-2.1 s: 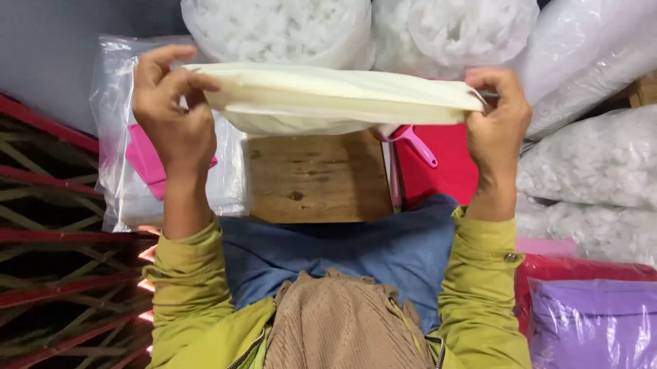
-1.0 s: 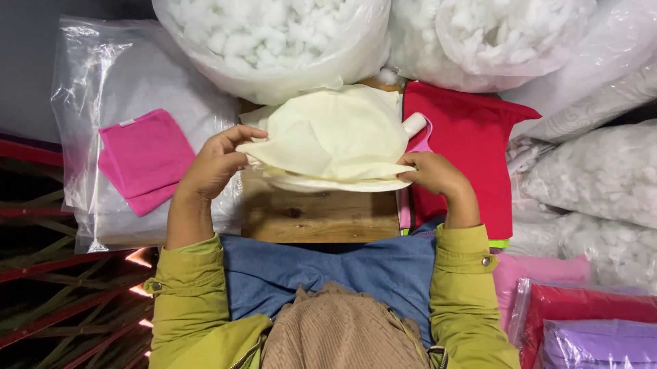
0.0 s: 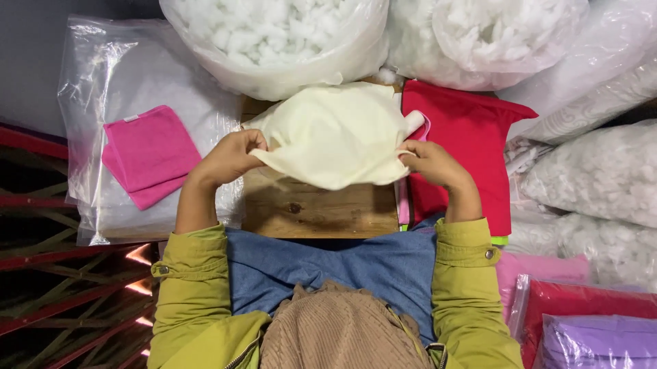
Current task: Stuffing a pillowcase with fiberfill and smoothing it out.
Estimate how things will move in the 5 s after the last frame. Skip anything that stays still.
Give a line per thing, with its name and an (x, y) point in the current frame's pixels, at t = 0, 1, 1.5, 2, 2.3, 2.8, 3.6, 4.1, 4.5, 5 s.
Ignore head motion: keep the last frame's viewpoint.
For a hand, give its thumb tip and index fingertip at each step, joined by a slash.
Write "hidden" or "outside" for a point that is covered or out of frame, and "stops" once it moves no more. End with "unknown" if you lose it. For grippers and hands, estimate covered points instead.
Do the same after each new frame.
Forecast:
cream pillowcase: (331, 136) (331, 141) (330, 151) (331, 148) (330, 148) (330, 151) (337, 163) (324, 149) stops
left hand: (269, 162)/(266, 154) (263, 115)/(264, 124) (262, 148)/(288, 111) (265, 120)/(258, 130) (273, 125)/(275, 122) (276, 149)/(272, 157) (265, 133)/(263, 107) (265, 167)/(275, 166) (276, 161)/(279, 161) (286, 148)/(294, 126)
right hand: (404, 160)/(397, 157) (392, 160)/(386, 153) (401, 146)/(396, 142) (405, 144)/(407, 143) (397, 125)/(389, 122) (404, 143)/(401, 145) (417, 142)/(425, 113) (399, 157)/(402, 160) (398, 143)/(392, 132) (378, 134)/(379, 130)

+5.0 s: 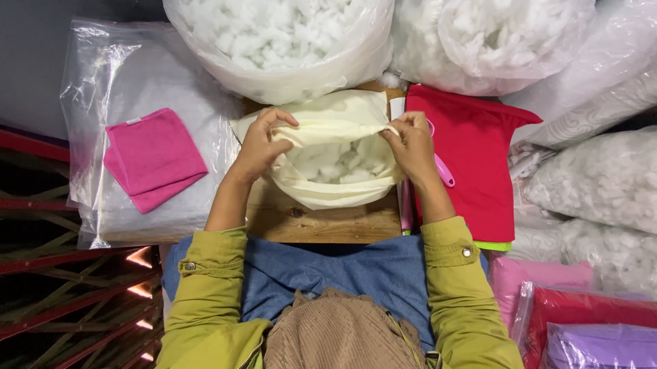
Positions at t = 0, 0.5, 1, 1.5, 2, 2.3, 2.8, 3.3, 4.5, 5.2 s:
white fiberfill clump: hidden hidden hidden outside (330, 55) (338, 168) (342, 161) hidden hidden hidden
white fiberfill clump: hidden hidden hidden hidden hidden hidden hidden (324, 6) (344, 169) hidden
left hand: (290, 148)/(298, 125) (290, 125)/(287, 122) (311, 77)/(303, 57) outside (307, 72)/(312, 56) (321, 178)/(330, 161) (344, 153)/(339, 130) (303, 14)/(303, 15) (326, 175)/(331, 153) (317, 19)/outside
right hand: (382, 134)/(384, 130) (389, 122)/(391, 113) (349, 83)/(349, 63) outside (359, 79)/(359, 64) (352, 178)/(345, 154) (353, 150)/(352, 139) (351, 23)/outside (358, 170)/(354, 158) (342, 9)/outside

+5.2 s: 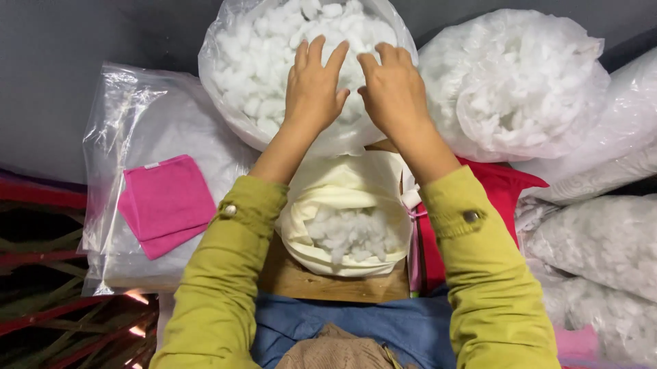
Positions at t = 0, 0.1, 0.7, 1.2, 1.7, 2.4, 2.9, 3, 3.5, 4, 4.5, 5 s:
white fiberfill clump: hidden hidden (365, 69) (355, 221) (356, 242) hidden hidden hidden hidden hidden hidden hidden
left hand: (341, 92)/(343, 43) (340, 80)/(347, 28) (340, 77)/(343, 69) (335, 242)/(342, 229) (334, 247)/(336, 250) (342, 256)/(357, 223) (310, 215)/(299, 191) (302, 210)/(297, 203) (310, 212)/(311, 192) (333, 236)/(332, 237) (348, 260)/(353, 238) (352, 251)/(342, 247)
right hand: (368, 88)/(364, 58) (362, 70)/(359, 30) (384, 75)/(379, 53) (367, 233)/(367, 206) (374, 232)/(370, 229) (368, 259)/(362, 225) (408, 224)/(403, 204) (395, 224)/(399, 209) (396, 200)/(400, 196) (361, 252)/(356, 250) (375, 256)/(372, 250) (377, 220)/(377, 211)

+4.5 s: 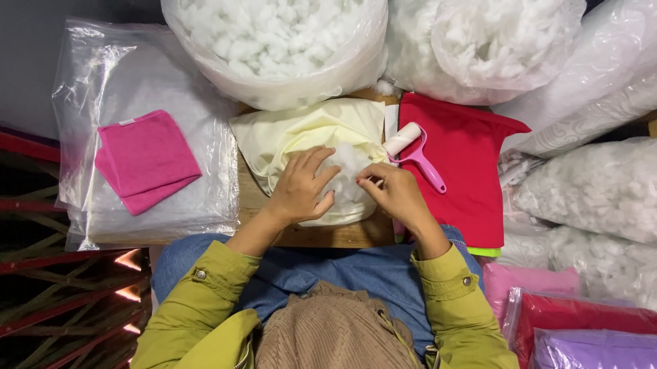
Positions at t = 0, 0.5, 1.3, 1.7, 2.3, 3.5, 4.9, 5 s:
white fiberfill clump: hidden hidden hidden hidden (330, 27) (332, 167) hidden hidden
left hand: (335, 189)/(339, 167) (339, 181)/(329, 179) (334, 193)/(329, 153) (347, 197)/(336, 149) (326, 56)/(329, 28) (327, 181)/(324, 153) (327, 212)/(325, 207) (327, 217)/(319, 214)
right hand: (361, 185)/(359, 180) (363, 154)/(363, 145) (338, 177)/(340, 148) (341, 172)/(339, 145) (341, 23)/(340, 21) (336, 180)/(340, 154) (347, 177)/(343, 171) (337, 188)/(336, 183)

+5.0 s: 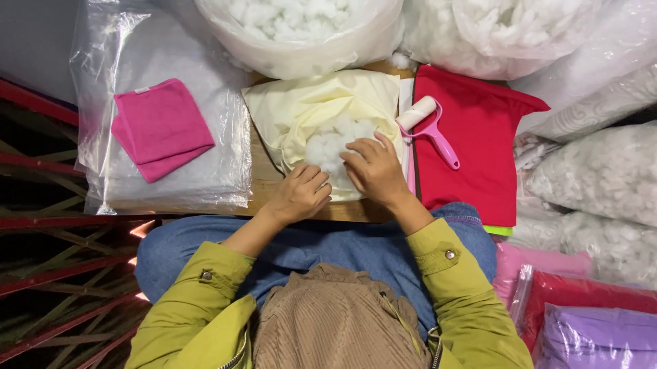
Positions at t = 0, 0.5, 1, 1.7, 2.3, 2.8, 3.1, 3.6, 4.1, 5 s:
cream pillowcase: (328, 125) (328, 125) (328, 125) (328, 125) (328, 125) (328, 125) (328, 125) (328, 125) (334, 129) (346, 125)
white fiberfill clump: hidden hidden hidden hidden hidden outside (356, 55) hidden hidden hidden
left hand: (334, 190)/(326, 188) (309, 196)/(307, 193) (334, 158)/(334, 141) (344, 182)/(345, 133) outside unknown
right hand: (345, 161)/(343, 156) (323, 192)/(321, 191) (363, 152)/(360, 141) (350, 148)/(355, 116) outside outside (385, 64)/(377, 49) (348, 161)/(344, 133) (400, 147)/(404, 140) (452, 110)/(470, 73)

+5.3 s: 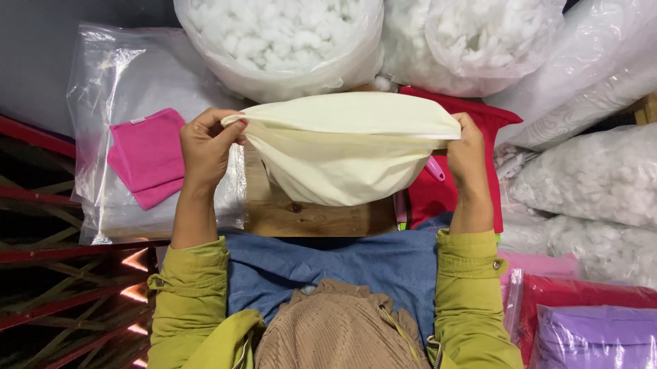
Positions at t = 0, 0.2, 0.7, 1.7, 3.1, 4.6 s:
cream pillowcase: (341, 146) (343, 145) (329, 105) (334, 174) (320, 155) (319, 171)
left hand: (242, 124)/(237, 116) (213, 129)/(208, 131) (188, 114)/(188, 117) (213, 169)/(208, 161) (269, 142)/(272, 134) (241, 144)/(255, 139)
right hand: (445, 128)/(445, 120) (472, 122)/(485, 111) (462, 114)/(459, 109) (462, 141)/(454, 135) (392, 132)/(388, 131) (380, 144)/(382, 131)

